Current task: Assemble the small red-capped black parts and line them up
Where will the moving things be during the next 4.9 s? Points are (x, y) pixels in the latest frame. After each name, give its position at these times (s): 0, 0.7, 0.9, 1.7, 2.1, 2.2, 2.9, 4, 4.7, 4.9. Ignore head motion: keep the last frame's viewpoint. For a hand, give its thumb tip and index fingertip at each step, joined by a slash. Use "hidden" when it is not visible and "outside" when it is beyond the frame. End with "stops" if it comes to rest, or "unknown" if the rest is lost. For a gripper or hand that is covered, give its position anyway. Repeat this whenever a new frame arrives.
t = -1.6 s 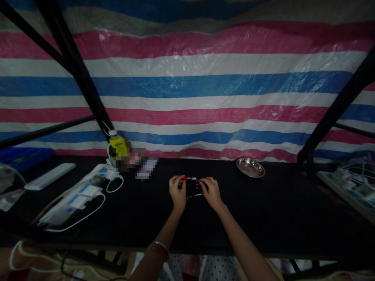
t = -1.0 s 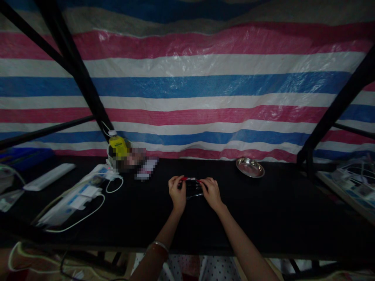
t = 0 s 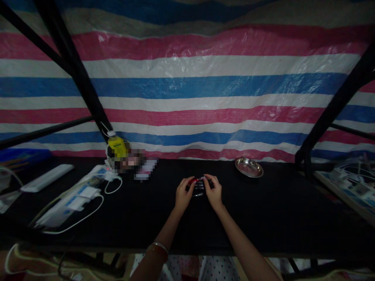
left hand: (194, 182)/(195, 177) (183, 179)/(184, 175) (182, 179)/(183, 176) (176, 179)/(180, 178) (181, 181)/(182, 180) (182, 182)/(183, 180) (192, 182)/(194, 178) (198, 180)/(196, 177) (196, 178)/(195, 178) (185, 176)/(188, 176)

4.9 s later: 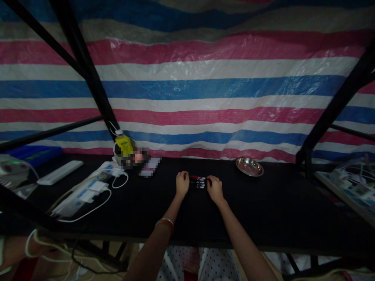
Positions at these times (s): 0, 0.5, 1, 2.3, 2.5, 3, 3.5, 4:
right hand: (209, 182)/(206, 178) (209, 182)/(205, 178) (206, 182)/(206, 176) (207, 178)/(206, 177) (207, 178)/(206, 177) (207, 177)/(207, 175) (166, 219)/(160, 211) (156, 216)/(153, 214)

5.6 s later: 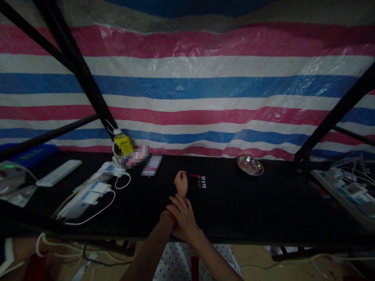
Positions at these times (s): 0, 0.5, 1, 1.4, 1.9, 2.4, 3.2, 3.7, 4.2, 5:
red pen: (195, 176) (195, 176) (195, 176) (195, 176) (195, 176) (195, 176) (195, 176) (199, 176) (205, 174) (206, 173)
black pen: (196, 187) (196, 187) (196, 187) (194, 186) (196, 185) (196, 182) (198, 187) (200, 189) (207, 185) (210, 184)
black pen: (196, 183) (196, 183) (196, 183) (196, 183) (196, 183) (196, 183) (196, 183) (201, 185) (207, 182) (209, 181)
black pen: (196, 181) (196, 181) (196, 181) (196, 181) (196, 181) (196, 181) (196, 181) (201, 182) (207, 179) (209, 177)
black pen: (196, 178) (196, 178) (196, 178) (196, 178) (196, 178) (196, 178) (196, 178) (201, 179) (207, 176) (209, 175)
right hand: (172, 225)/(166, 207) (168, 231)/(160, 211) (175, 220)/(172, 198) (204, 188)/(204, 182) (200, 187)/(200, 187) (202, 187)/(200, 188) (211, 184)/(209, 182) (228, 179)/(223, 181) unknown

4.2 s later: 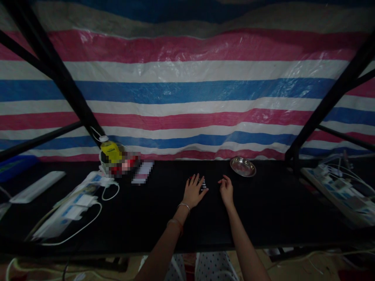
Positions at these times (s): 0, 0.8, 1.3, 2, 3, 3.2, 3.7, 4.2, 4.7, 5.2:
black pen: (201, 186) (203, 185) (200, 185) (199, 184) (206, 176) (214, 174) (214, 173) (200, 183) (200, 186) (200, 188)
left hand: (207, 189)/(205, 177) (202, 182)/(199, 172) (186, 179)/(187, 176) (189, 181)/(190, 177) (192, 180)/(192, 177) (197, 187)/(201, 186) (203, 198)/(203, 194) (200, 189)/(193, 176) (198, 188)/(199, 187) (198, 188)/(199, 187)

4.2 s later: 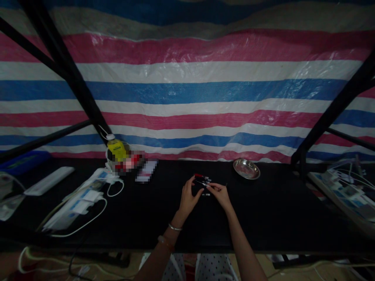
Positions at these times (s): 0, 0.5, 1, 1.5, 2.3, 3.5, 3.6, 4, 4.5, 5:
black pen: (202, 183) (202, 187) (202, 189) stops
black pen: (202, 180) (202, 180) (202, 180) (202, 180) (202, 180) (205, 175) (207, 176) (209, 175) (203, 184) (202, 185)
left hand: (202, 190)/(195, 177) (200, 189)/(201, 187) (200, 189)/(201, 188) (206, 199)/(202, 189) (210, 198)/(202, 190) (194, 181)/(191, 177) (194, 181)/(191, 177) (198, 183)/(195, 178) (198, 185)/(199, 181) (198, 184)/(199, 183)
right hand: (208, 186)/(207, 185) (213, 184)/(211, 182) (225, 183)/(224, 180) (220, 184)/(222, 180) (216, 181)/(216, 178) (210, 179)/(210, 178) (212, 179)/(211, 178) (214, 179)/(212, 180) (209, 184)/(206, 185) (226, 178)/(225, 180)

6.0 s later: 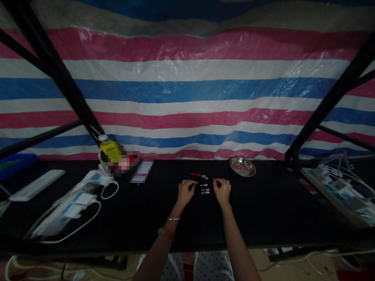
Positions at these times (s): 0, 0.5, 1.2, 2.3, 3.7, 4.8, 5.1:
black pen: (199, 177) (199, 177) (200, 177) (210, 174) (199, 181) stops
left hand: (194, 185)/(198, 183) (194, 185)/(198, 183) (194, 185)/(198, 182) (189, 179)/(191, 178) (192, 180)/(192, 176) (192, 181)/(193, 180) (192, 181)/(194, 181)
right hand: (215, 180)/(214, 182) (224, 179)/(223, 178) (209, 182)/(208, 177) (215, 178)/(216, 176) (209, 180)/(207, 179) (219, 180)/(217, 178) (218, 182)/(217, 180)

